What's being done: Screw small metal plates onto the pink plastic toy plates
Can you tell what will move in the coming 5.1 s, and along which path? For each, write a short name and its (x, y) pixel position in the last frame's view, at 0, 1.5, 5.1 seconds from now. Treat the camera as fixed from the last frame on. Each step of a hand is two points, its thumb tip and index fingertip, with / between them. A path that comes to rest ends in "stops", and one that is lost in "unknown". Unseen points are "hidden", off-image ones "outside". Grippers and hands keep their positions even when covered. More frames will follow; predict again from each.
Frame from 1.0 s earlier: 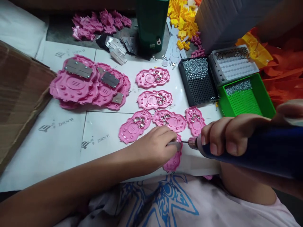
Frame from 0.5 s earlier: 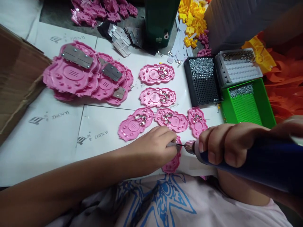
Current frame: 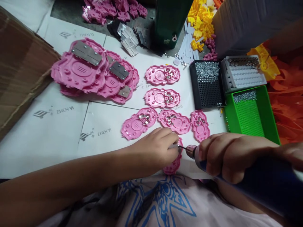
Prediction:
blue electric screwdriver: (256, 177) outside hidden
pink toy plate with metal cover: (173, 159) (174, 173) (169, 161)
left hand: (173, 149)/(173, 151) (175, 170)/(187, 157) (184, 153)/(180, 151)

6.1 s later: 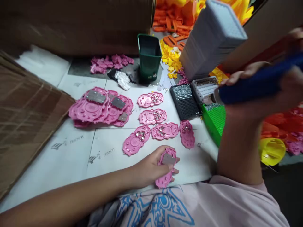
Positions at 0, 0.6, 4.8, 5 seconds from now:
blue electric screwdriver: (258, 82) (265, 54) (219, 164) hidden
left hand: (180, 167)/(173, 154) (177, 163)/(171, 155) (172, 151)/(171, 156) (172, 150)/(174, 146)
right hand: (281, 70)/(285, 55) (231, 64)/(231, 66) (227, 161)/(221, 169) unknown

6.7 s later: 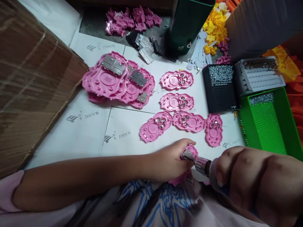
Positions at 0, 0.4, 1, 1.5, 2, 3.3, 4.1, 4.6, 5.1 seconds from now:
blue electric screwdriver: hidden (248, 193) outside outside outside hidden hidden (295, 175) outside
pink toy plate with metal cover: (185, 164) (187, 162) (180, 163) (180, 164) (179, 164) (183, 162) (182, 160) (184, 166) (122, 76)
left hand: (198, 164)/(195, 143) (197, 164)/(195, 145) (206, 166)/(193, 146) (206, 164)/(190, 146) (206, 163)/(189, 146) (204, 158)/(194, 142) (197, 153)/(193, 141) (208, 171)/(197, 150) (128, 69)/(125, 57)

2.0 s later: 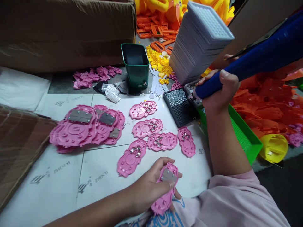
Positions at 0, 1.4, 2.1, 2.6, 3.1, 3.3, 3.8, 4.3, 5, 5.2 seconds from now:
blue electric screwdriver: (249, 64) hidden hidden (230, 168) (243, 137) (253, 138) (274, 135) (258, 134) (270, 134) (268, 131)
pink toy plate with metal cover: (165, 189) (168, 185) (168, 183) (170, 189) (90, 126) (95, 124) (98, 126) stops
pink toy plate: (147, 128) (147, 128) (147, 128) (147, 128) (147, 128) (147, 128) (152, 127) (154, 133) (154, 136) (154, 136)
left hand: (180, 179)/(172, 165) (179, 175)/(173, 161) (176, 171)/(172, 159) (185, 187)/(177, 167) (94, 120)/(91, 110) (92, 113)/(92, 109) (163, 156)/(162, 131) (173, 159)/(166, 134) (115, 97)/(104, 95) (117, 102)/(104, 101)

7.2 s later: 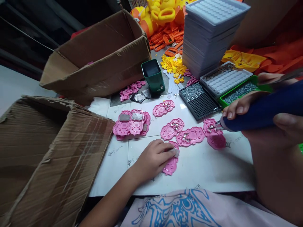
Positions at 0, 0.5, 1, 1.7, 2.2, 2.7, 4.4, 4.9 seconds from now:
blue electric screwdriver: (265, 108) (267, 110) (255, 114) (262, 110) outside (264, 20) (207, 134) (211, 137)
pink toy plate: (170, 161) (187, 164) (186, 162) (186, 162) (186, 166) (183, 162) (184, 159) (185, 159)
small metal plate: (174, 152) (189, 156) (188, 155) (189, 156) (187, 154) (184, 152) stops
left hand: (171, 155)/(178, 154) (188, 162)/(192, 160) (186, 159)/(191, 157) (187, 158)/(191, 157) (186, 157)/(189, 157) (181, 153)/(187, 155) (184, 151)/(184, 154) (184, 155)/(184, 158)
right hand: (283, 116)/(269, 76) (279, 118)/(273, 80) (275, 118)/(265, 79) (281, 121)/(268, 79) (246, 44)/(249, 34) (223, 51)/(225, 56) (221, 156)/(212, 111) (227, 159)/(220, 111)

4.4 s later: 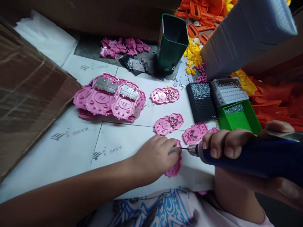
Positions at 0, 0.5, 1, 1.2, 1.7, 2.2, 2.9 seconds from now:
blue electric screwdriver: (253, 154) (242, 154) (241, 153) (238, 154) (232, 163) (295, 127) outside
pink toy plate: (174, 160) (175, 160) (175, 160) (174, 159) (175, 161) (174, 160) (175, 167)
small metal plate: (174, 150) (174, 150) (175, 150) (175, 150) (175, 150) (175, 149) (177, 156)
left hand: (174, 151)/(172, 153) (172, 154)/(171, 157) (173, 155)/(171, 156) (173, 154)/(172, 157) (174, 154)/(172, 156) (169, 155)/(178, 152) (173, 190)/(180, 158)
right hand: (279, 190)/(276, 129) (273, 191)/(267, 130) (274, 177)/(266, 125) (274, 199)/(264, 134) (245, 181)/(216, 167) outside (277, 69)/(278, 61)

